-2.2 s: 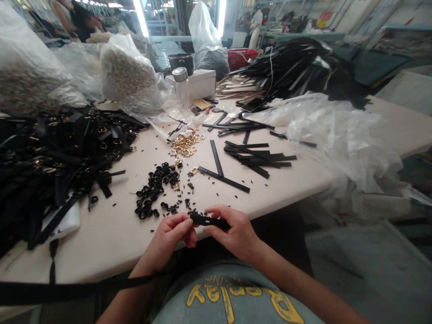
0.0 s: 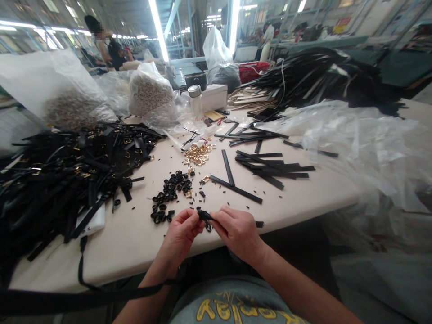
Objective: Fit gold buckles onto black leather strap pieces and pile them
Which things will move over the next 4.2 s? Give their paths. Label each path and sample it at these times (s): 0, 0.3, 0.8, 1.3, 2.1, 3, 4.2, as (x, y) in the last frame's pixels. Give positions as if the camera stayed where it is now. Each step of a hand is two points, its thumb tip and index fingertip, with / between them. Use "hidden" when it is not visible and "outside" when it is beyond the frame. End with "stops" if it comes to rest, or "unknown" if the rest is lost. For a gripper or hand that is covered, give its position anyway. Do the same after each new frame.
black leather strap piece: (228, 221) (233, 229) (232, 245) (230, 234) (229, 231) (238, 207) (244, 239)
gold buckle: (205, 180) (205, 180) (205, 180) (205, 180) (205, 180) (208, 179) (213, 215)
small black keeper loop: (202, 214) (206, 228) (209, 253) (215, 231) (217, 228) hidden hidden
left hand: (200, 214)/(197, 219) (205, 229)/(202, 226) (208, 253)/(207, 246) (213, 229)/(208, 229) (216, 229)/(216, 238) (210, 181)/(210, 179) (212, 214)/(208, 211)
right hand: (212, 219)/(211, 222) (215, 230)/(215, 234) (216, 255)/(219, 259) (219, 237)/(218, 234) (221, 233)/(221, 234) (234, 204)/(233, 207) (234, 222)/(232, 231)

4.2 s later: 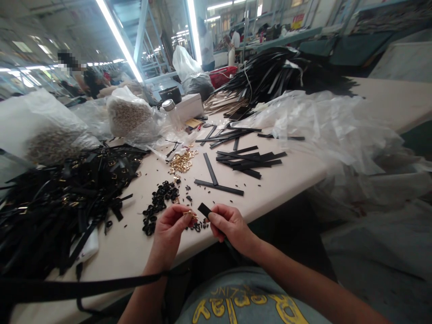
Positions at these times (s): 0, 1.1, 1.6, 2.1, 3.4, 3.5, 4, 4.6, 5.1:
black leather strap piece: (219, 229) (223, 247) (221, 251) (215, 245) (207, 232) (207, 232) (207, 235) (213, 229) (208, 241)
gold buckle: (192, 214) (192, 220) (192, 222) (198, 226) (202, 233) (201, 232) (203, 236) (207, 228) (201, 243)
left hand: (190, 214)/(188, 212) (192, 223)/(191, 216) (187, 224)/(190, 222) (193, 227)/(186, 209) (200, 233)/(199, 230) (200, 233)/(198, 231) (200, 237)/(200, 234) (192, 234)/(200, 237) (202, 245)/(199, 244)
right hand: (207, 216)/(210, 225) (205, 227)/(204, 238) (199, 227)/(200, 238) (198, 226)/(204, 237) (207, 239)/(202, 239) (205, 240)/(201, 238) (207, 241)/(204, 242) (207, 234)/(210, 239) (205, 250)/(207, 246)

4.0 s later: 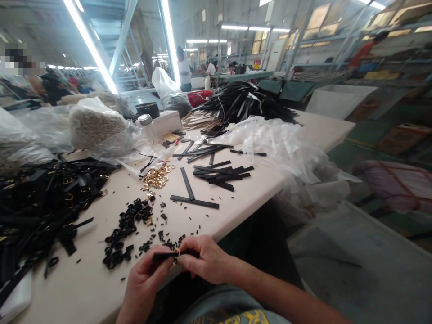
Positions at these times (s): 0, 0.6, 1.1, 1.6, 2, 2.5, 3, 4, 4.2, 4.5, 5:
black leather strap piece: (181, 255) (188, 248) (182, 261) (170, 228) (170, 215) (178, 203) (160, 213) (152, 216) (153, 223) (156, 227) (161, 221)
gold buckle: (177, 257) (181, 247) (175, 266) (164, 241) (170, 238) (174, 240) (170, 241) (163, 245) (165, 247) (167, 247) (171, 248)
small black keeper loop: hidden hidden hidden (169, 229) (170, 224) (177, 225) (168, 230) (162, 230) hidden hidden hidden
small black keeper loop: hidden hidden hidden hidden hidden hidden (121, 251) (158, 238) (161, 238) (166, 242) (165, 239)
left hand: (173, 259)/(173, 256) (164, 256)/(174, 259) (175, 268)/(173, 267) (165, 241)/(165, 242) (168, 242)/(169, 240) (169, 245)/(171, 243) (131, 246)/(131, 249) (155, 238)/(156, 238) (160, 241)/(157, 239) (165, 248)/(165, 240) (162, 238)/(163, 233)
right hand: (181, 262)/(178, 264) (181, 254)/(184, 258) (178, 273)/(181, 268) (173, 236)/(178, 238) (165, 245)/(162, 239) (171, 233)/(168, 237) (166, 239)/(170, 245) (165, 239)/(168, 245) (169, 242)/(171, 248) (171, 246)/(176, 251) (171, 244)/(177, 250)

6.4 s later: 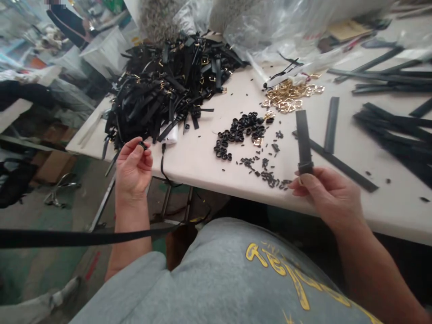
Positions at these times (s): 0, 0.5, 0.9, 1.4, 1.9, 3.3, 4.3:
black leather strap piece: (304, 146) (300, 145) (308, 144) (317, 145) (310, 141) (284, 147) (283, 158)
small black keeper loop: (306, 167) (302, 167) (308, 165) (315, 169) (308, 164) hidden hidden
small black keeper loop: hidden hidden hidden (231, 156) (256, 153) (285, 176) (287, 182)
left hand: (146, 143)/(139, 140) (129, 182)/(123, 180) (179, 147)/(178, 144) (232, 158)/(235, 156) (258, 154)/(254, 150) (283, 173)/(281, 168) (280, 183)/(289, 180)
right hand: (297, 173)/(295, 177) (295, 175)/(294, 177) (304, 174)/(298, 179) (310, 179)/(302, 182) (302, 175)/(299, 181) (290, 182)/(292, 189) (290, 189)/(289, 194)

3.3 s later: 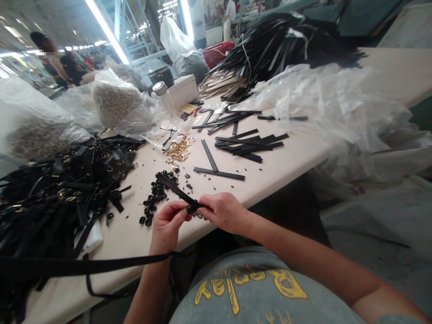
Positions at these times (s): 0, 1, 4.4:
left hand: (187, 209)/(186, 206) (193, 215)/(196, 209) unknown

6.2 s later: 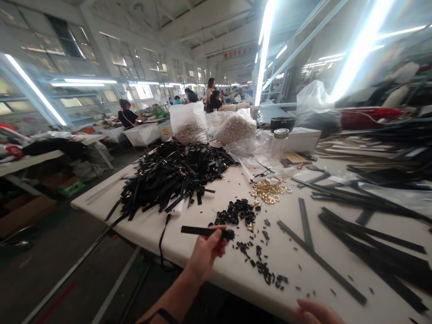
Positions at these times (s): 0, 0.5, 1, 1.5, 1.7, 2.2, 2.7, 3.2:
black leather strap piece: (319, 259) (319, 259) (314, 254) (288, 275) (286, 293) (284, 297) (287, 312) (286, 315)
left hand: (220, 231)/(224, 229) (163, 172)/(165, 173) (245, 243)/(244, 234) (257, 253)/(251, 235) (257, 257)/(254, 248) (256, 267)/(253, 251) (268, 289)/(266, 273) (277, 311)/(286, 315)

